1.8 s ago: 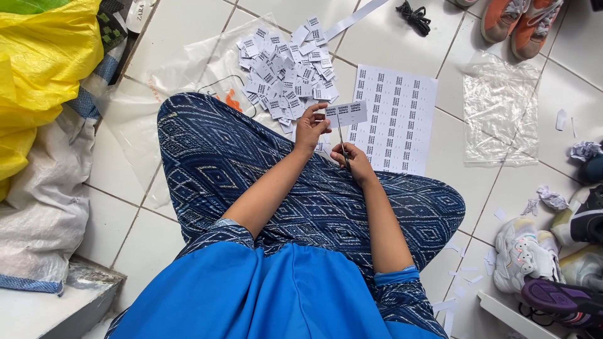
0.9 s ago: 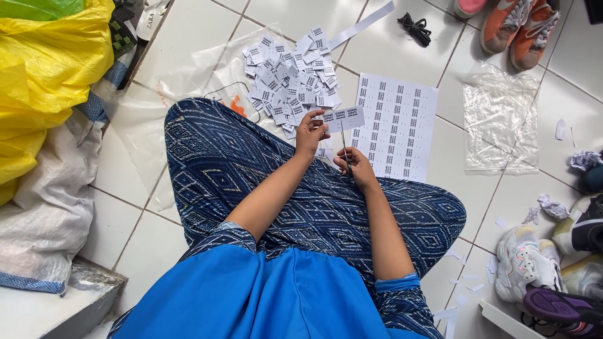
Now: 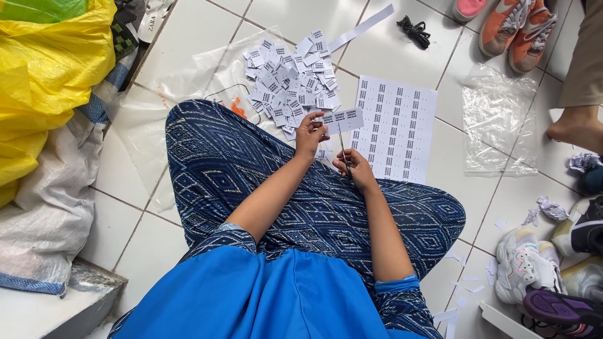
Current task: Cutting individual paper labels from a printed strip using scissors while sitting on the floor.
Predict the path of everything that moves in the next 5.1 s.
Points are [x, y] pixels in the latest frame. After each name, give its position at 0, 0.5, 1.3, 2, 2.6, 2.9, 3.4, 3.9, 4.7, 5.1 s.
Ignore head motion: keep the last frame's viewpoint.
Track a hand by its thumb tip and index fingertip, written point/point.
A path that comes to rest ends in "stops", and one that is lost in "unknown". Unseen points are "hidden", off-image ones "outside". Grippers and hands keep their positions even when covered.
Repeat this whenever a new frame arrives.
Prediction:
printed paper label strip: [343, 121] [344, 119] [350, 129] [351, 130] [351, 129] [352, 128] [352, 130] [353, 132] [351, 138] [351, 138]
small printed paper label: hidden hidden hidden hidden hidden hidden hidden hidden [337, 131] [300, 117]
left hand: [326, 127]/[322, 112] [329, 127]/[324, 113] [336, 135]/[331, 120] [338, 136]/[330, 122] [337, 135]/[330, 122] [339, 136]/[331, 123] [340, 136]/[332, 123] [340, 138]/[333, 125] [338, 136]/[332, 124] [309, 128]/[294, 111]

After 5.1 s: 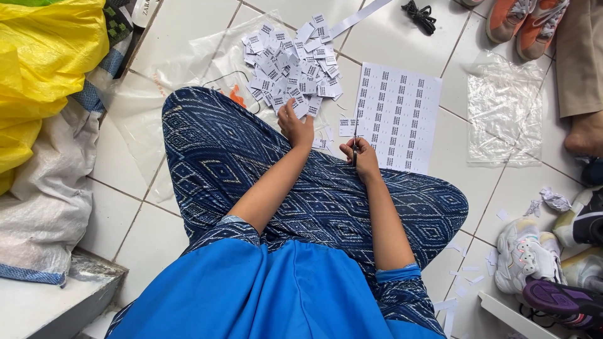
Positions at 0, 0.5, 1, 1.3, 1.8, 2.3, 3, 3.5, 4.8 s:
printed paper label strip: [351, 127] [351, 127] [345, 137] [344, 142] [336, 114] [336, 118] [335, 119] [335, 119] [339, 127]
left hand: [309, 117]/[294, 99] [341, 147]/[347, 136] [335, 148]/[339, 129] [334, 148]/[338, 134] [333, 116]/[332, 116] [336, 124]/[334, 107] [339, 126]/[335, 109] [338, 126]/[333, 109] [343, 133]/[339, 116]
right hand: [338, 144]/[346, 145] [347, 137]/[354, 142] [346, 137]/[354, 141] [349, 136]/[357, 139] [342, 142]/[346, 141] [341, 145]/[341, 144] [340, 145]/[340, 144] [339, 146]/[342, 148] [341, 141]/[344, 149]

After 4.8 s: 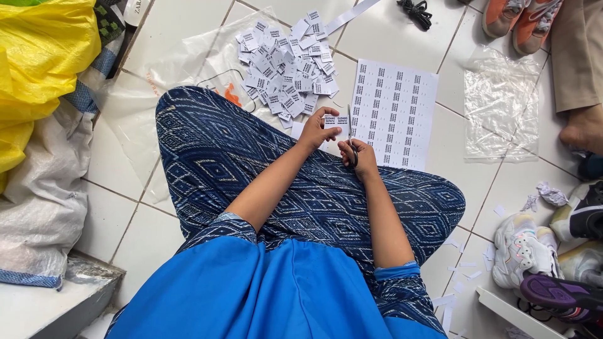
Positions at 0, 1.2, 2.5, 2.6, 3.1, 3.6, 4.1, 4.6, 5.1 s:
black-handled scissors: [351, 144] [362, 139] [384, 137] [384, 137] [384, 138] [385, 137] [381, 138] [368, 137] [359, 138]
printed paper label strip: [335, 125] [335, 123] [362, 129] [362, 129] [363, 130] [363, 131] [360, 129] [343, 131] [325, 117]
small printed paper label: [295, 106] [295, 106] [295, 106] [295, 106] [301, 107] [308, 108] [306, 109] [301, 116] hidden
left hand: [340, 131]/[336, 114] [327, 127]/[329, 114] [298, 129]/[296, 117] [300, 130]/[298, 119] [300, 118]/[300, 105] [307, 111]/[306, 103] [309, 116]/[303, 96] [336, 133]/[338, 119] [316, 118]/[318, 107]
right hand: [338, 140]/[342, 148] [345, 137]/[352, 133] [368, 143]/[376, 131] [368, 144]/[376, 131] [368, 144]/[376, 132] [368, 145]/[377, 133] [365, 143]/[373, 130] [352, 141]/[359, 129] [339, 143]/[351, 136]

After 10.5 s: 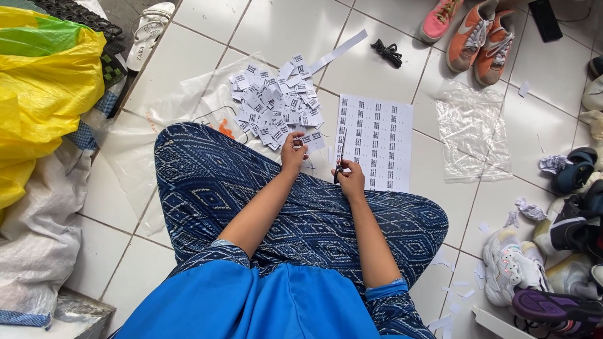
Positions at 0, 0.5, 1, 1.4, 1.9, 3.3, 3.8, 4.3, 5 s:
printed paper label strip: [313, 141] [315, 138] [317, 135] [321, 139] [325, 144] [327, 147] [328, 151] [324, 151] [300, 134]
left hand: [306, 146]/[303, 135] [308, 144]/[304, 131] [310, 142]/[305, 127] [316, 145]/[309, 130] [320, 151]/[314, 135] [323, 154]/[317, 140] [325, 157]/[319, 143] [325, 157]/[319, 143] [305, 150]/[304, 136]
right hand: [331, 169]/[338, 160] [327, 171]/[333, 163] [319, 175]/[330, 172] [318, 173]/[324, 173] [320, 172]/[323, 172] [321, 171]/[326, 176] [322, 168]/[326, 175] [322, 171]/[327, 177] [329, 164]/[335, 167]

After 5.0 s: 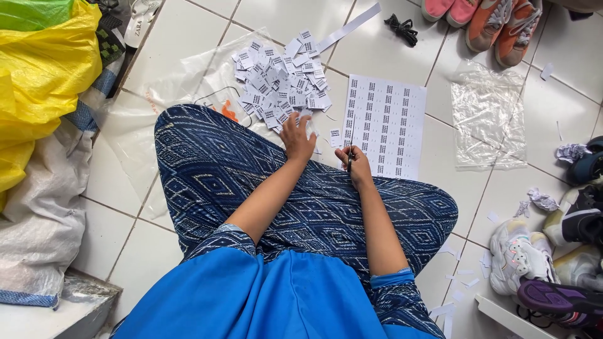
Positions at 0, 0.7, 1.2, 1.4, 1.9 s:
black-handled scissors: [351, 152] [353, 150] [351, 150] [351, 150] [365, 143]
small printed paper label: [335, 137] [333, 142] [326, 132] [316, 125] [285, 107]
left hand: [311, 133]/[309, 119] [335, 148]/[340, 141] [325, 138]/[331, 120] [319, 134]/[321, 111] [285, 115]/[279, 101]
right hand: [335, 149]/[341, 152] [335, 146]/[343, 148] [335, 147]/[343, 149] [336, 147]/[343, 149] [351, 153]/[363, 151]

